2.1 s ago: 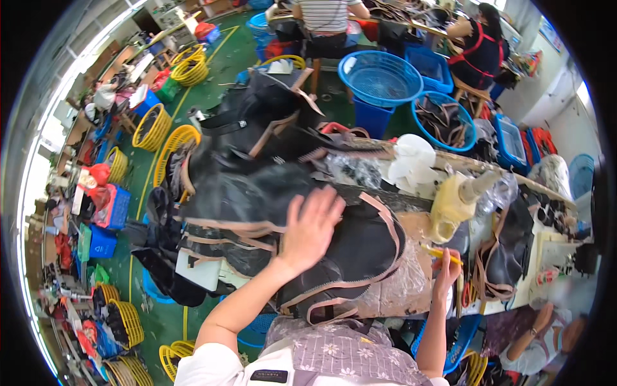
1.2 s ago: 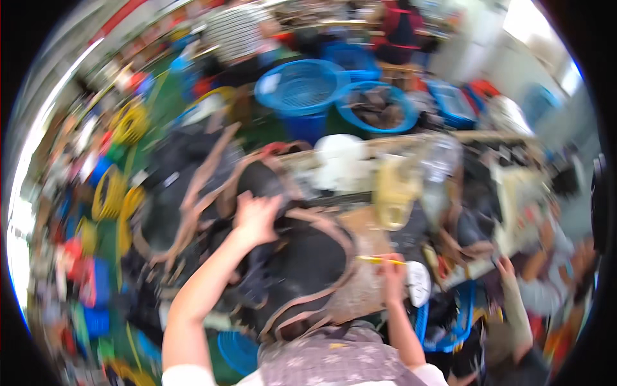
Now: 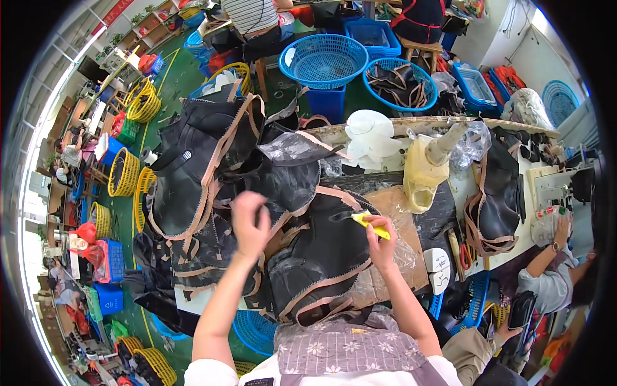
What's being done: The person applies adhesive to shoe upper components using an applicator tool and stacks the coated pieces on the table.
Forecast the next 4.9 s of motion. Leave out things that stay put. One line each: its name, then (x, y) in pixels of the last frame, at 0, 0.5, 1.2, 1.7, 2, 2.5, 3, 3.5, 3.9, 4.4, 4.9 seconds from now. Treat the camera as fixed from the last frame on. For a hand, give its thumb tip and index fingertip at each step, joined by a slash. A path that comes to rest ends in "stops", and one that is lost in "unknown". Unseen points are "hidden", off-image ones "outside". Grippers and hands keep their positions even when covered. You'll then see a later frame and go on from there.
yellow glue brush: (371, 226) (370, 240) (354, 253) (351, 245) (344, 249) (319, 272) (351, 262) (361, 238) (371, 269) (430, 194) (405, 224)
black fabric piece with tan trim: (320, 246) (326, 248) (323, 249) (321, 259) (319, 261) (327, 255) (324, 252) (322, 250) (324, 253) (337, 244) (329, 244)
left hand: (272, 215)/(264, 190) (321, 235)/(319, 216) (315, 229)/(315, 218) (314, 231)/(317, 220) (315, 231)/(319, 221) (319, 218)/(321, 209) (310, 219)/(310, 208) (280, 281)/(270, 268) (284, 282)/(274, 272) (294, 265)/(285, 255) (282, 273)/(281, 262)
right hand: (365, 228)/(369, 225) (368, 234)/(372, 234) (361, 246)/(360, 247) (347, 244)/(346, 239) (334, 249)/(338, 242) (315, 271)/(318, 266) (355, 254)/(356, 255) (380, 218)/(377, 223) (362, 269)/(366, 264) (425, 190)/(429, 192) (393, 227)/(390, 231)

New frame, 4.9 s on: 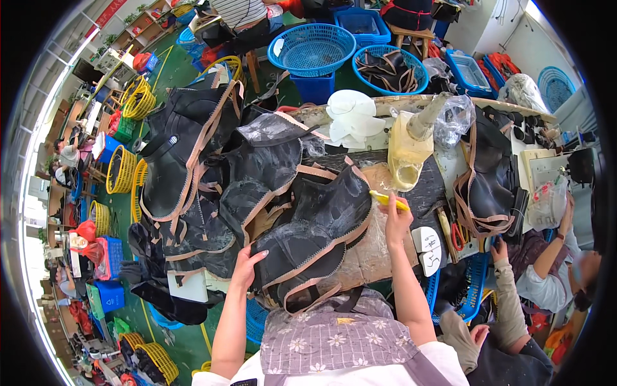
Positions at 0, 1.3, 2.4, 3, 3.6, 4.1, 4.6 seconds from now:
yellow glue brush: (389, 202) (422, 172) (318, 265) (297, 272) (330, 214) (411, 205) (423, 174)
black fabric piece with tan trim: (313, 224) (316, 237) (306, 240) (314, 238) (307, 246) (232, 190) (188, 168)
left hand: (267, 254)/(266, 243) (266, 255)/(274, 245) (263, 255)/(275, 251) (264, 260)/(278, 248) (282, 267)/(291, 241) (184, 194)/(205, 150) (129, 187)/(122, 172)
right hand: (377, 205)/(375, 210) (412, 169)/(413, 174) (307, 264)/(307, 263) (290, 279)/(290, 274) (324, 222)/(322, 216) (402, 205)/(404, 205) (419, 173)/(420, 173)

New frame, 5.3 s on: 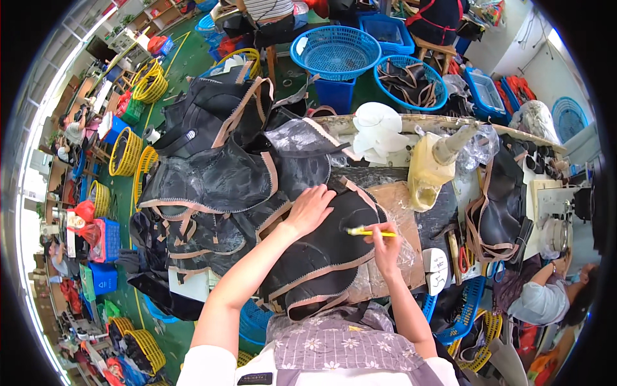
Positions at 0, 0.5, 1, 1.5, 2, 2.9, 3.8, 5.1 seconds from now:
yellow glue brush: (372, 233) (371, 244) (434, 197) (405, 234) (365, 229) (342, 243) (334, 246) (345, 254)
left hand: (332, 209)/(335, 195) (330, 215)/(333, 192) (321, 231)/(331, 207) (335, 210)/(333, 200) (320, 214)/(324, 197) (321, 223)/(328, 212) (321, 210)/(326, 201) (283, 271)/(275, 249)
right hand: (372, 228)/(371, 229) (372, 240)/(375, 240) (434, 191)/(436, 196) (417, 225)/(408, 229) (364, 227)/(362, 225) (340, 246)/(344, 241) (329, 250)/(332, 245) (342, 247)/(345, 248)

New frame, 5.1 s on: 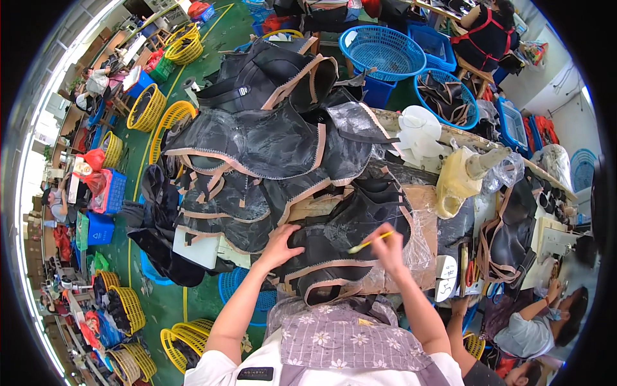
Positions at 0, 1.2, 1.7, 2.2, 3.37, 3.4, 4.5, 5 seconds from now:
yellow glue brush: (370, 242) (385, 254) (369, 264) (465, 218) (314, 262) (316, 269) (409, 259) (435, 274)
black fabric piece with tan trim: (345, 236) (340, 237) (345, 236) (344, 241) (348, 249) (348, 249) (319, 198) (89, 54)
left hand: (301, 250)/(297, 227) (287, 245)/(291, 236) (290, 245)/(296, 231) (289, 242)/(296, 233) (288, 244)/(302, 244) (287, 243)/(304, 242) (293, 149)/(330, 145) unknown
right hand: (368, 235)/(370, 237) (389, 250)/(392, 249) (377, 262)/(380, 261) (464, 208)/(456, 216) (314, 267)/(314, 265) (314, 274)/(314, 271) (420, 251)/(411, 260) (440, 270)/(435, 273)

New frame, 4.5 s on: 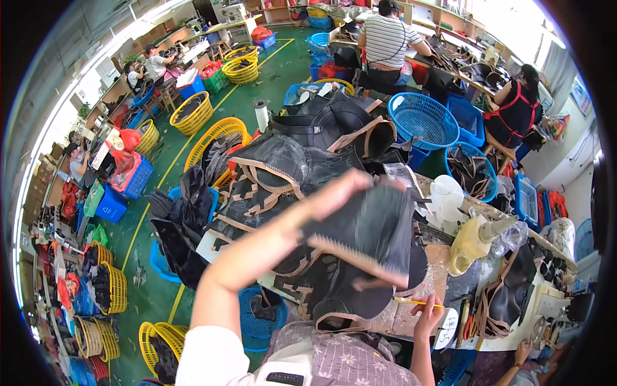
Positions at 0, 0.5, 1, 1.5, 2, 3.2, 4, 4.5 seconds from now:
yellow glue brush: (419, 302) (438, 321) (471, 277) (468, 287) (410, 269) (405, 304) (445, 282) (396, 274)
black fabric piece with tan trim: (366, 232) (211, 30) (313, 140) stops
black fabric piece with tan trim: (352, 294) (352, 294) (352, 294) (373, 282) (377, 279) (377, 282) (378, 276) (375, 281)
left hand: (363, 186)/(388, 190) (137, 29)/(162, 18) (301, 128)/(301, 127) (371, 257)/(378, 250) (379, 252)/(381, 246) (364, 257)/(369, 254) (364, 270)/(366, 238) (368, 274)/(370, 244)
right hand: (430, 296)/(421, 304) (443, 318)/(437, 320) (470, 274)/(469, 274) (476, 281)/(469, 284) (415, 266)/(412, 267) (401, 301)/(407, 301) (446, 274)/(439, 280) (392, 272)/(398, 269)

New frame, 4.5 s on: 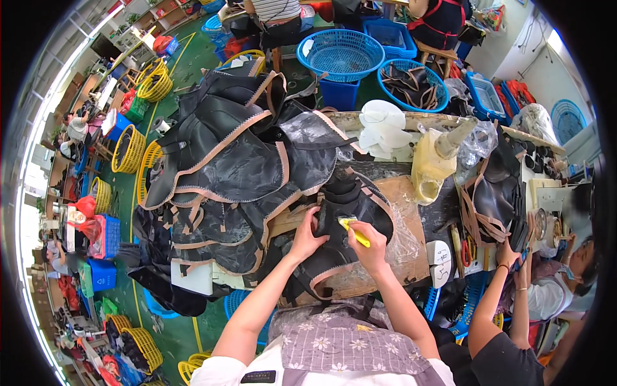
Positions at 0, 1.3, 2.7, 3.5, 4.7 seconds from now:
yellow glue brush: (354, 232) (356, 225) (373, 251) (384, 225) (347, 268)
left hand: (329, 238)/(319, 207) (325, 230)/(326, 219) (310, 278)/(299, 258) (312, 275)/(303, 251) (302, 288)/(303, 262)
right hand: (348, 231)/(353, 226) (354, 225)/(355, 223) (367, 249)/(371, 247) (377, 229)/(379, 229) (359, 254)/(359, 254)

